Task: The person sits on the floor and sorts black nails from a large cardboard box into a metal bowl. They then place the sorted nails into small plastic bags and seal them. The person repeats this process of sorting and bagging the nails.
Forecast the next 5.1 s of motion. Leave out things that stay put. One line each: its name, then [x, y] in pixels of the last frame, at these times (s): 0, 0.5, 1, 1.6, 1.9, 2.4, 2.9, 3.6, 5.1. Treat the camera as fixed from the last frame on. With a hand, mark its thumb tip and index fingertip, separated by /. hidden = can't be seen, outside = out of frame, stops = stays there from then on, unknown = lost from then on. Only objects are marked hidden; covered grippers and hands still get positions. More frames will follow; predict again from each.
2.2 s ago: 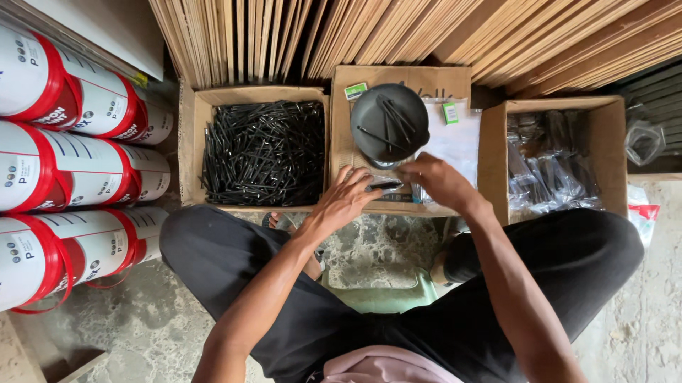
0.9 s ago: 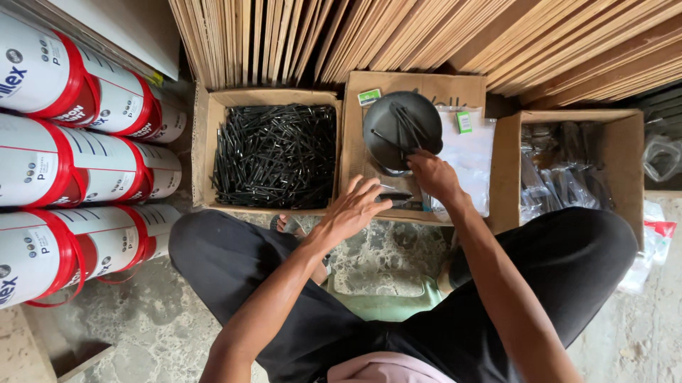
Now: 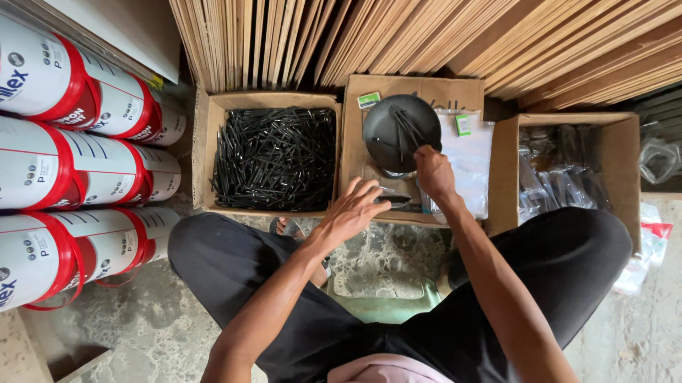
black nail: [395, 148] [439, 185] [426, 189] hidden hidden hidden hidden hidden hidden
black nail: hidden hidden hidden hidden [413, 140] [435, 150] [423, 156] [414, 194] hidden
right hand: [417, 155]/[417, 156] [462, 184]/[454, 184] [440, 193]/[434, 187] [403, 167]/[407, 161] [413, 159]/[419, 156] [440, 148]/[438, 145] [413, 158]/[414, 154] [420, 200]/[413, 193] [433, 154]/[442, 133]

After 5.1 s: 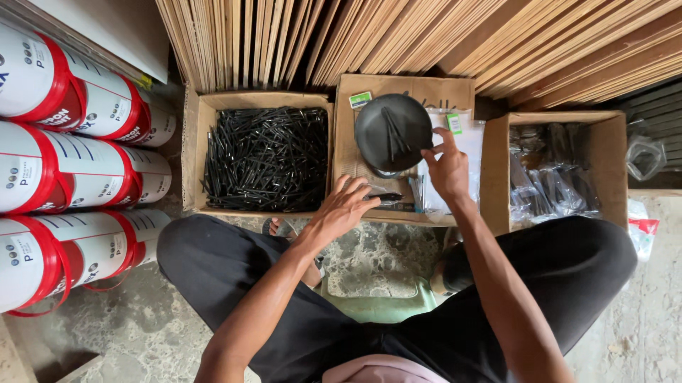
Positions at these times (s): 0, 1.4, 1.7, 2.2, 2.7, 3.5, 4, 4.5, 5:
black nail: hidden [389, 138] [389, 138] [391, 141] [420, 146] [394, 200] hidden hidden hidden
right hand: [424, 154]/[433, 133] [377, 173]/[384, 170] [388, 161]/[393, 170] [395, 166]/[398, 162] [438, 137]/[435, 138] [408, 200]/[401, 199] [413, 195]/[402, 187] [419, 186]/[411, 185] [411, 148]/[409, 145]

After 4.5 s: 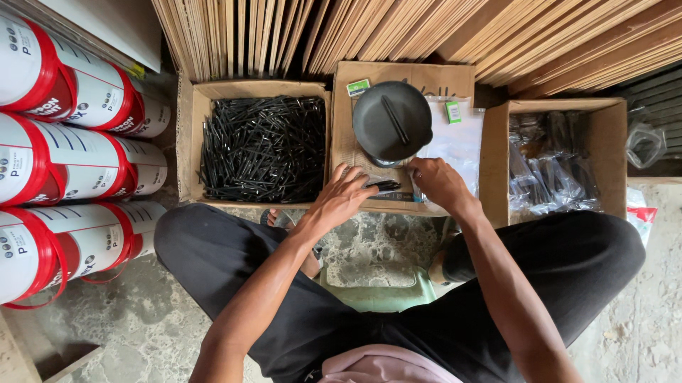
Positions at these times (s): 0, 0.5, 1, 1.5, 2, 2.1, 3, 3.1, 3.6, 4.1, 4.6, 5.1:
black nail: [396, 119] [396, 119] [396, 119] [398, 116] [415, 152] [418, 146] [385, 184] [386, 185] hidden hidden hidden hidden
black nail: [393, 121] [393, 121] [393, 121] [393, 121] [393, 121] [393, 121] [393, 121] [393, 121] [393, 121] [386, 129] [414, 152] [384, 183]
right hand: [418, 174]/[409, 174] [410, 136]/[408, 133] [397, 140]/[410, 130] [410, 125]/[418, 125] [433, 144]/[434, 142] [437, 140]/[436, 139] [401, 189]/[390, 184] [403, 188]/[391, 179] [403, 161]/[400, 158] [388, 139]/[397, 139] [398, 186]/[405, 177] [390, 192]/[388, 179]

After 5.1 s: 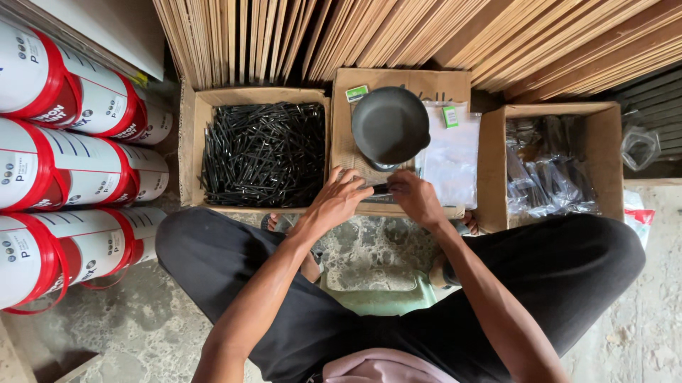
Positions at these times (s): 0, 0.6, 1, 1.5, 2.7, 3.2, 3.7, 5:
small clear plastic bag: [378, 189] [375, 193] [376, 191] [381, 194] [390, 194] [387, 192] [392, 195] [385, 197]
left hand: [356, 196]/[369, 193] [361, 195]/[361, 196] [370, 185]/[365, 172] [371, 189]/[377, 175] [374, 195]/[374, 185] [375, 212]/[376, 174] [376, 200]/[386, 201] [352, 200]/[363, 189]
right hand: [389, 196]/[387, 182] [404, 188]/[387, 190] [398, 192]/[395, 195] [398, 192]/[395, 191] [413, 193]/[407, 184] [412, 193]/[410, 187] [390, 222]/[392, 181] [406, 199]/[409, 195]

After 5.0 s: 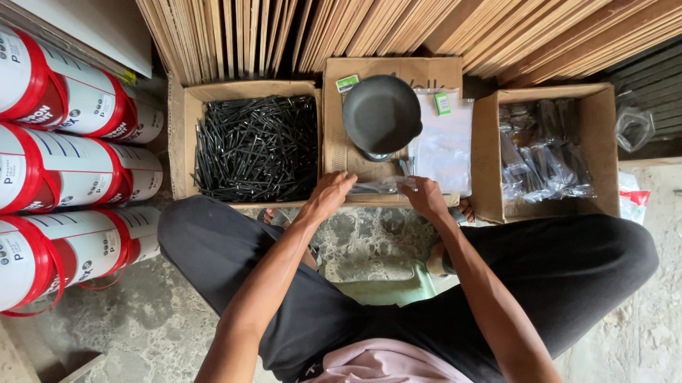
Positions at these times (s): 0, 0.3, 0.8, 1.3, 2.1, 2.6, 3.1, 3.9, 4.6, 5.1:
small clear plastic bag: [379, 186] [378, 184] [376, 179] [372, 181] [374, 193] [394, 203] [386, 223] [385, 196] [383, 179] [379, 181]
left hand: [346, 190]/[357, 179] [349, 187]/[352, 178] [355, 181]/[352, 176] [353, 193]/[353, 186] [351, 195]/[355, 192] [371, 194]/[377, 189] [375, 235]/[383, 216] [389, 206]/[386, 198] [380, 176]/[382, 170] [376, 176]/[384, 172]
right hand: [400, 187]/[403, 183] [401, 182]/[405, 187] [379, 200]/[372, 184] [384, 192]/[378, 179] [382, 203]/[391, 203] [405, 200]/[402, 215] [385, 232]/[400, 237] [395, 198]/[400, 200] [382, 176]/[388, 172] [384, 172]/[384, 169]

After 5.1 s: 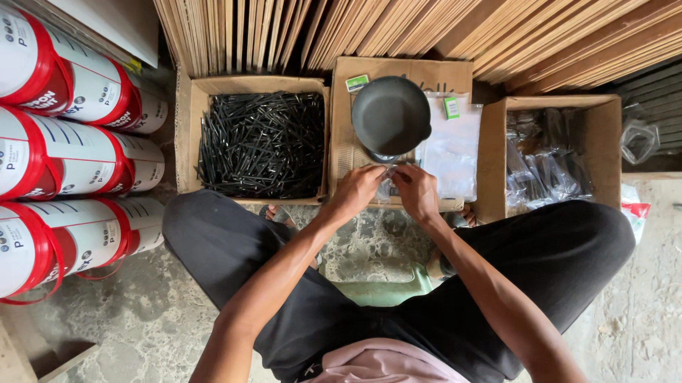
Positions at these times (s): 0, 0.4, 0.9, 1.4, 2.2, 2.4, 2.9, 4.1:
small clear plastic bag: [387, 184] [384, 188] [379, 190] [379, 191] [387, 196] [389, 199] [386, 198] [383, 200]
right hand: [392, 175]/[392, 171] [389, 176]/[391, 171] [382, 185]/[378, 180] [379, 183]/[381, 177] [383, 181]/[386, 172] [385, 180]/[388, 172] [390, 182]/[388, 173] [391, 185]/[388, 184]

